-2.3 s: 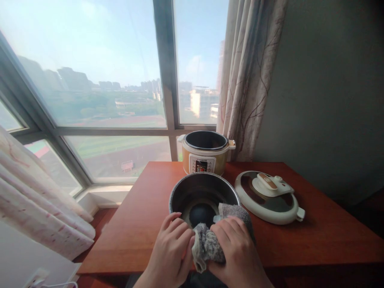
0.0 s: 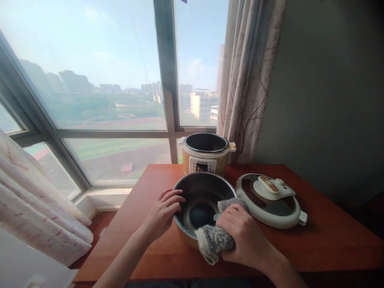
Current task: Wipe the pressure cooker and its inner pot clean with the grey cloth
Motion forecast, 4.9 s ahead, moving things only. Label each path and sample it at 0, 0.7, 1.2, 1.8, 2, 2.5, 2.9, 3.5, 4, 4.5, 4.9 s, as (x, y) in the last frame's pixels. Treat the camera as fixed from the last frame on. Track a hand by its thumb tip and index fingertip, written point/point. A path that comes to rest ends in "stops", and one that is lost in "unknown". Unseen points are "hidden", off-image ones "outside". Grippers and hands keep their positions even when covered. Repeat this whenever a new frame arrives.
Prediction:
grey cloth: (221, 233) (212, 242) (220, 244) (215, 238) (215, 241) (216, 240) (217, 236) stops
left hand: (173, 208)/(180, 214) (187, 239)/(198, 236) (164, 209)/(175, 215) (193, 239)/(196, 243) (189, 237)/(196, 239) (167, 198)/(173, 205) (177, 222)/(185, 224) (189, 229)/(194, 235) (173, 194)/(181, 198) (182, 230)/(193, 230) (186, 226)/(188, 238)
right hand: (222, 245)/(220, 235) (206, 259)/(207, 250) (227, 257)/(223, 247) (206, 252)/(210, 246) (206, 255)/(210, 248) (221, 254)/(218, 244) (219, 248)/(217, 240) (215, 251)/(216, 240) (220, 247)/(217, 236) (218, 248)/(216, 239) (213, 249)/(212, 239)

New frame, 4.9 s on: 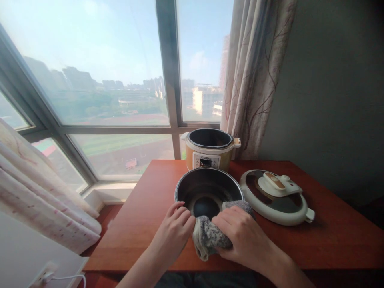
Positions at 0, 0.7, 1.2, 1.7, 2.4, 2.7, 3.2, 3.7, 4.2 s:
dark metal inner pot: (209, 203) (204, 205) (212, 212) (206, 212) (204, 210) (207, 212) (205, 209) (202, 207) (198, 204)
grey cloth: (218, 230) (230, 206) (223, 243) (229, 231) (221, 234) (218, 240) (227, 230) (231, 215) (225, 220)
left hand: (190, 221)/(191, 232) (180, 219)/(182, 228) (195, 245)/(201, 249) (175, 215)/(177, 225) (174, 217)/(179, 225) (191, 242)/(197, 247) (185, 221)/(187, 234) (179, 215)/(181, 229) (158, 204)/(181, 206)
right hand: (217, 243)/(216, 234) (241, 223)/(231, 209) (218, 257)/(223, 249) (242, 244)/(233, 233) (224, 252)/(226, 236) (211, 255)/(217, 244) (238, 247)/(229, 230) (243, 225)/(245, 185) (246, 214)/(235, 210)

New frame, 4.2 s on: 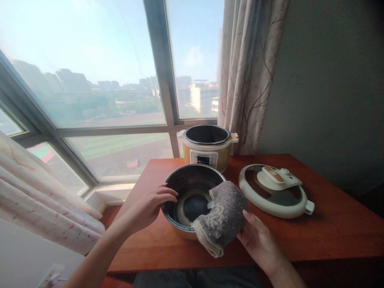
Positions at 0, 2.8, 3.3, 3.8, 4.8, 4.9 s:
dark metal inner pot: (196, 202) (204, 204) (202, 207) (203, 206) stops
grey cloth: (223, 217) hidden (219, 202) (225, 197) (219, 208) (221, 203)
right hand: (245, 210)/(234, 206) (234, 186)/(232, 180) (234, 186)/(231, 180) (235, 186)/(232, 180) (234, 209)/(240, 195) (234, 209)/(240, 196)

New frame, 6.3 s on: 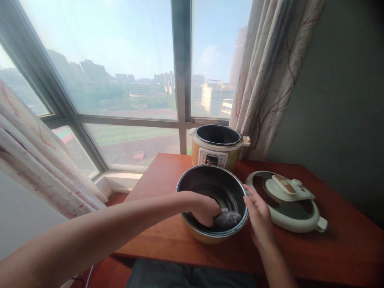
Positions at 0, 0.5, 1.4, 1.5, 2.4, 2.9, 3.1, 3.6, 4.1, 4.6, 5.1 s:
dark metal inner pot: (212, 204) (212, 204) (213, 203) (214, 203) (216, 208) (215, 208) (215, 211) (213, 210) (213, 210) (211, 202) (210, 202)
grey cloth: (226, 219) (225, 194) (224, 218) (226, 218) (233, 224) (227, 225) (238, 223) (227, 206) (228, 229) (232, 208) (220, 191)
left hand: (211, 224)/(212, 223) (235, 192)/(235, 193) (207, 225)/(211, 224) (210, 224)/(211, 223) (211, 231)/(219, 231) (208, 229)/(211, 228) (224, 237)/(225, 231) (237, 206)/(235, 200) (208, 233)/(215, 236) (220, 221)/(224, 216) (225, 191)/(226, 186)
right hand: (243, 193)/(244, 184) (245, 193)/(243, 185) (255, 192)/(253, 185) (258, 205)/(256, 196) (249, 199)/(250, 187) (250, 197)/(249, 190) (254, 210)/(251, 200) (249, 208)/(246, 199) (250, 205)/(251, 194) (240, 180)/(238, 175) (245, 202)/(244, 192)

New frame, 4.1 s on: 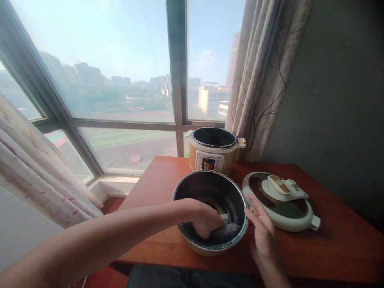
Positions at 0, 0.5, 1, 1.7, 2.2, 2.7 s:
dark metal inner pot: (210, 212) (208, 204) (208, 204) (213, 206) (211, 207) (210, 207)
grey cloth: (225, 231) (229, 210) (217, 193) (222, 221) (221, 204) (225, 221)
left hand: (205, 236)/(212, 239) (217, 223)/(222, 218) (222, 193)/(223, 188) (201, 224)/(210, 229) (228, 198)/(226, 192) (208, 224)/(219, 228)
right hand: (246, 206)/(247, 195) (236, 181)/(234, 177) (242, 203)/(240, 193) (243, 191)/(244, 184) (241, 190)/(241, 182) (241, 189)/(242, 181)

